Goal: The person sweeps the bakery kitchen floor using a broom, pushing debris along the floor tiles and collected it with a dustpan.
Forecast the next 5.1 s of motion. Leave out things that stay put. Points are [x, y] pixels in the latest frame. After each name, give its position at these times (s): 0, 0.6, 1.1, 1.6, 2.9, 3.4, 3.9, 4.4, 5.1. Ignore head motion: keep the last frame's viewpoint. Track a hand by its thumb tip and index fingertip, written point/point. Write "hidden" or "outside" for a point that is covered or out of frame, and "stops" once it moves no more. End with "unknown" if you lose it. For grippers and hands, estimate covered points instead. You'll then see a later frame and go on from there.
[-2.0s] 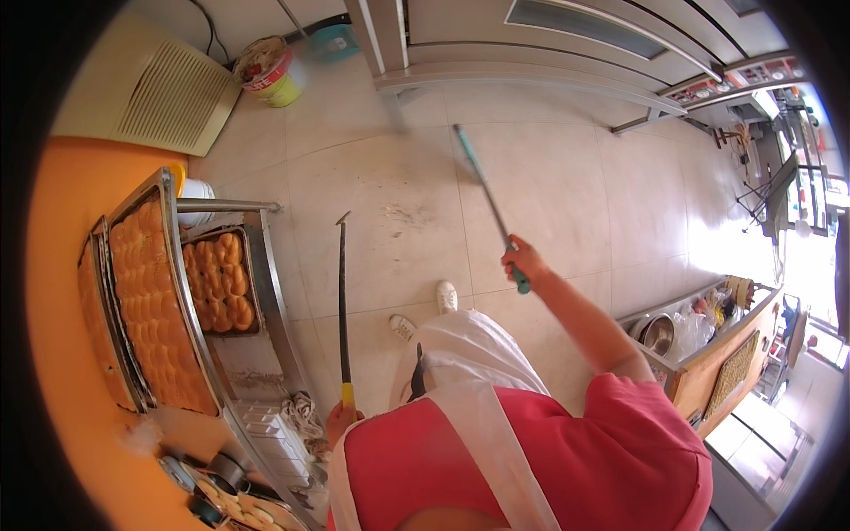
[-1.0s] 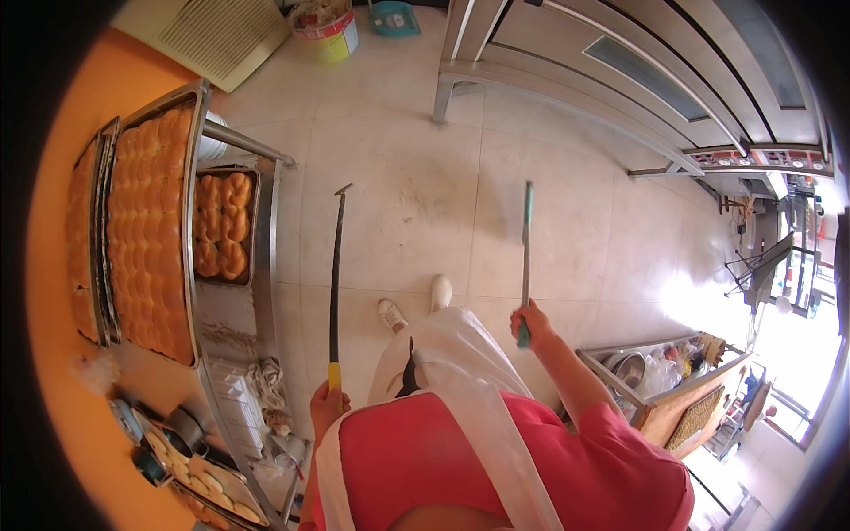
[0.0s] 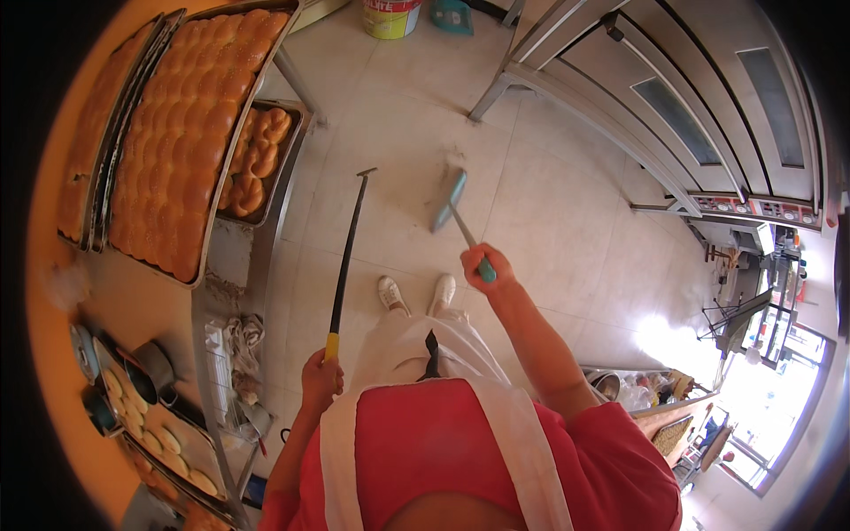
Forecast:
teal broom with metal handle: [461, 226] [476, 310] [462, 249] [440, 298] [530, 197] [470, 131] [458, 111] [488, 42] [454, 44]
long black scraper with yellow grip: [345, 265] [356, 303] [379, 317] [360, 323] [370, 218] [360, 199] [335, 167] [336, 146] [337, 119]
left hand: [335, 358]/[337, 351] [358, 390]/[357, 381] [376, 409]/[375, 399] [365, 412]/[366, 404] [357, 305]/[355, 304] [348, 290]/[341, 286] [309, 245]/[303, 243] [303, 219]/[290, 217] [310, 177]/[301, 179]
right hand: [477, 249]/[484, 256] [522, 403]/[523, 383] [484, 317]/[482, 291] [483, 362]/[479, 339] [550, 270]/[551, 256] [465, 160]/[474, 160] [459, 135]/[467, 131] [478, 70]/[491, 66] [492, 86]/[487, 74]

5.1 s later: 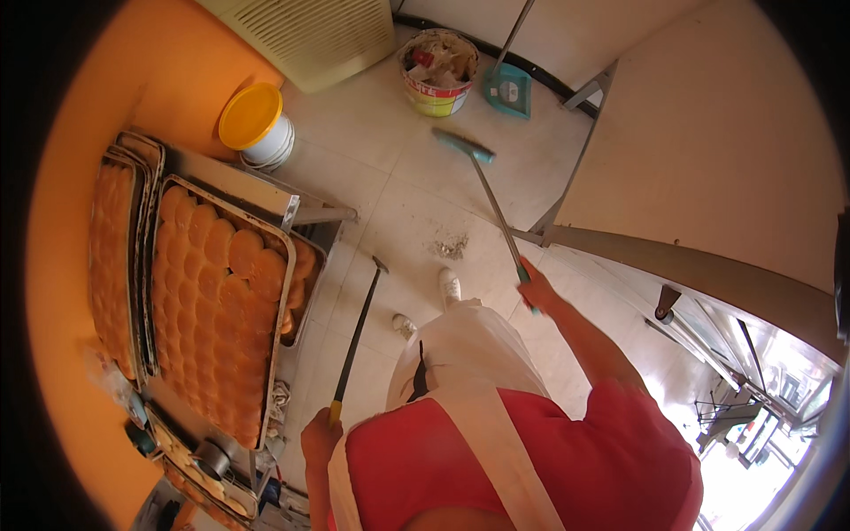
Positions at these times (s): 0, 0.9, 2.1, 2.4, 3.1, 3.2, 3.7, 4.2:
teal broom with metal handle: [494, 207] [352, 165] [473, 268] [498, 272] [475, 324] [486, 341] [410, 386] [353, 356]
long black scraper with yellow grip: [356, 339] [358, 343] [344, 401] [342, 408] [345, 428] [347, 430] [359, 449] [363, 440]
left hand: [337, 421]/[330, 416] [361, 432]/[350, 422] [339, 461]/[334, 457] [338, 462]/[334, 456] [347, 472]/[340, 466] [349, 474]/[343, 469] [352, 490]/[349, 487] [354, 488]/[348, 481]
right hand: [519, 286]/[521, 257] [408, 203]/[389, 182] [534, 341]/[526, 311] [551, 346]/[555, 316] [509, 393]/[517, 370] [504, 393]/[510, 379] [459, 433]/[455, 422] [385, 347]/[390, 350]

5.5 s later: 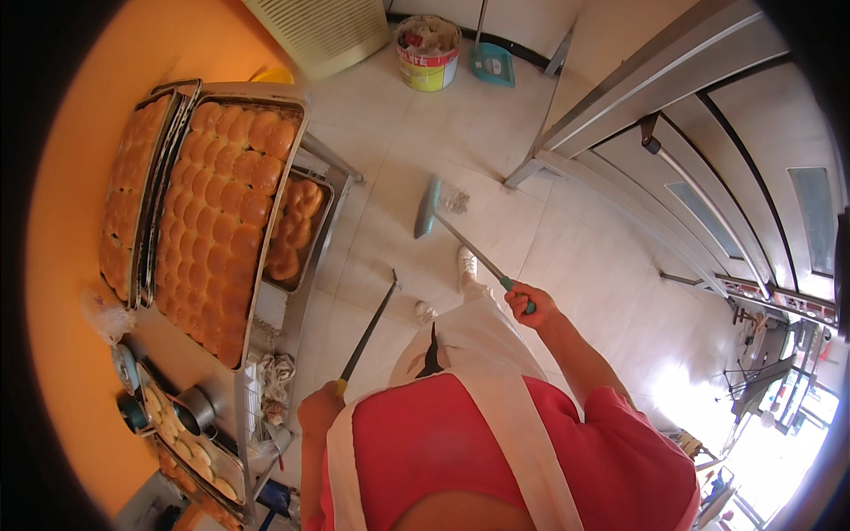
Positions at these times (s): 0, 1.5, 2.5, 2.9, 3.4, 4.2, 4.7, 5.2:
teal broom with metal handle: [470, 247] [483, 245] [478, 264] [439, 279] [420, 295] [430, 275] [462, 238] [477, 250]
long black scraper with yellow grip: [367, 335] [368, 335] [359, 349] [353, 359] [359, 370] [384, 349] [380, 339] [379, 334]
left hand: [340, 395]/[335, 391] [350, 402]/[343, 397] [350, 408]/[342, 397] [341, 419]/[337, 413] [342, 428]/[336, 420] [359, 412]/[354, 404] [350, 407]/[344, 399] [349, 400]/[342, 393]
right hand: [515, 287]/[511, 284] [504, 311]/[506, 288] [498, 301]/[505, 305] [469, 338]/[471, 337] [473, 301]/[474, 305] [482, 297]/[480, 286] [509, 270]/[506, 264] [525, 285]/[520, 282]

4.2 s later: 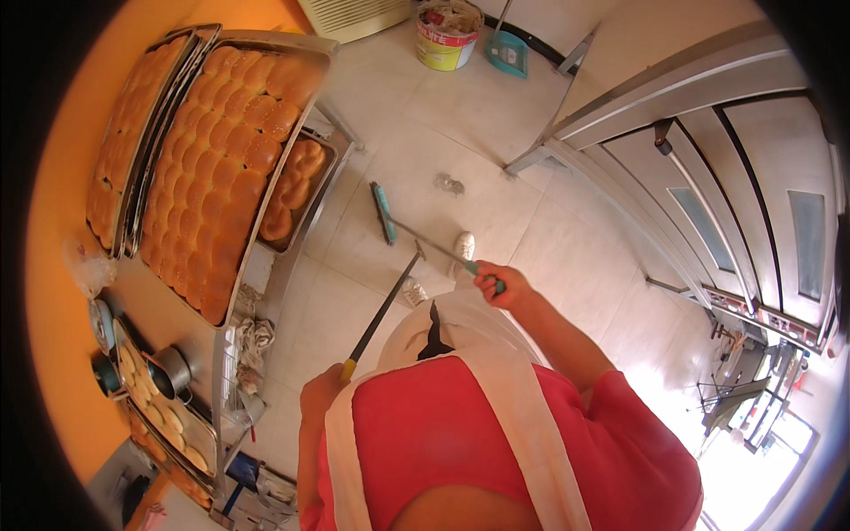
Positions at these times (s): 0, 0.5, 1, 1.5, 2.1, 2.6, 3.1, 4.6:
teal broom with metal handle: [432, 244] [469, 211] [481, 225] [506, 156] [496, 211] [502, 226] [544, 161] [580, 58]
long black scraper with yellow grip: [380, 315] [370, 307] [368, 301] [369, 307] [372, 308] [372, 294] [400, 193] [531, 38]
left hand: [349, 380]/[343, 371] [339, 374]/[333, 366] [338, 366]/[331, 359] [338, 373]/[332, 366] [341, 378]/[337, 373] [330, 359]/[326, 348] [363, 249]/[366, 240] outside
right hand: [482, 271]/[480, 262] [513, 248]/[510, 241] [526, 265]/[520, 262] [514, 216]/[516, 196] [527, 281]/[527, 253] [538, 294]/[536, 268] [548, 215]/[549, 208] [596, 78]/[589, 79]

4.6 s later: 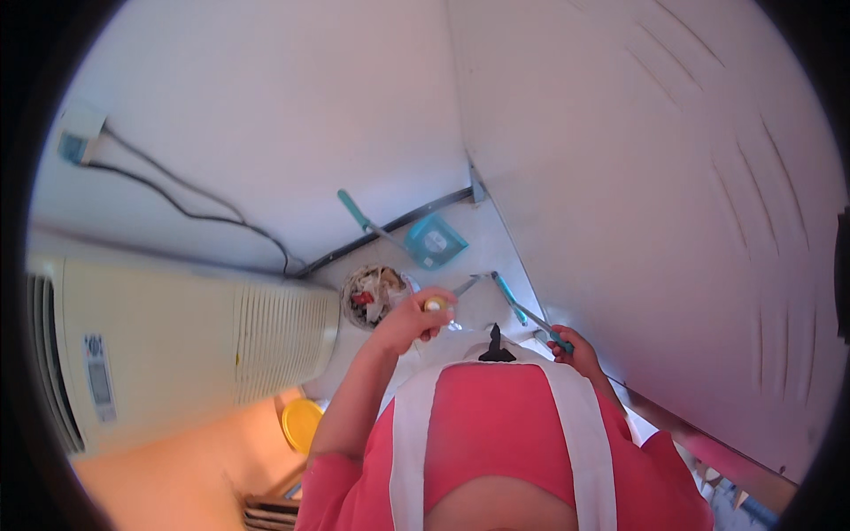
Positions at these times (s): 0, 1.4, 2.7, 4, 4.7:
teal broom with metal handle: [529, 315] [512, 297] [440, 257] [493, 386] [556, 394]
long black scraper with yellow grip: [458, 291] [458, 169] stops
teal long-handled dustpan: [432, 242] [432, 243] [448, 343] [437, 395] [495, 429]
left hand: [452, 316]/[453, 308] [371, 221]/[362, 206] [419, 449]/[410, 439] outside/[450, 530] outside/[539, 530]
right hand: [563, 336]/[555, 331] [542, 329]/[540, 320] [455, 276]/[454, 268] [548, 401]/[528, 386] [616, 401]/[597, 392]

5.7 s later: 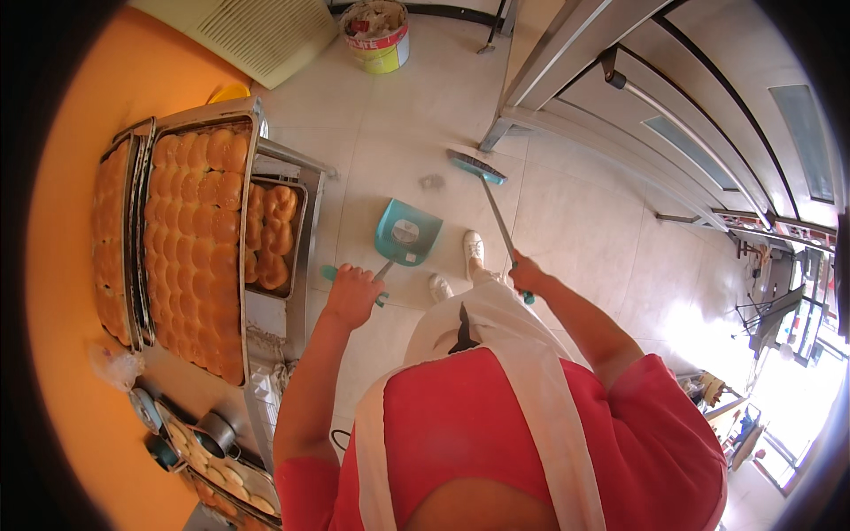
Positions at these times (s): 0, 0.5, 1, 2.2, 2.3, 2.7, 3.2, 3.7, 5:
teal broom with metal handle: [497, 215] [501, 207] [489, 228] [476, 269] [470, 248] [481, 153] [460, 253] [407, 138] [400, 323]
teal long-handled dustpan: [405, 235] [410, 223] [414, 222] [393, 265] [394, 264] [393, 267] [384, 267] [368, 301] [354, 368]
left hand: [369, 293]/[373, 295] [364, 275]/[366, 277] [366, 271]/[369, 274] [365, 335]/[368, 335] [364, 341]/[366, 341] [371, 357]/[373, 357] [373, 351]/[375, 349] [378, 396]/[381, 395] [389, 427]/[389, 424]
right hand: [512, 276]/[511, 255] [516, 268]/[516, 246] [535, 290]/[531, 261] [532, 313]/[524, 281] [538, 300]/[531, 268] [490, 195]/[492, 188] [536, 287]/[522, 256] [430, 180]/[430, 171] [475, 308]/[456, 288]

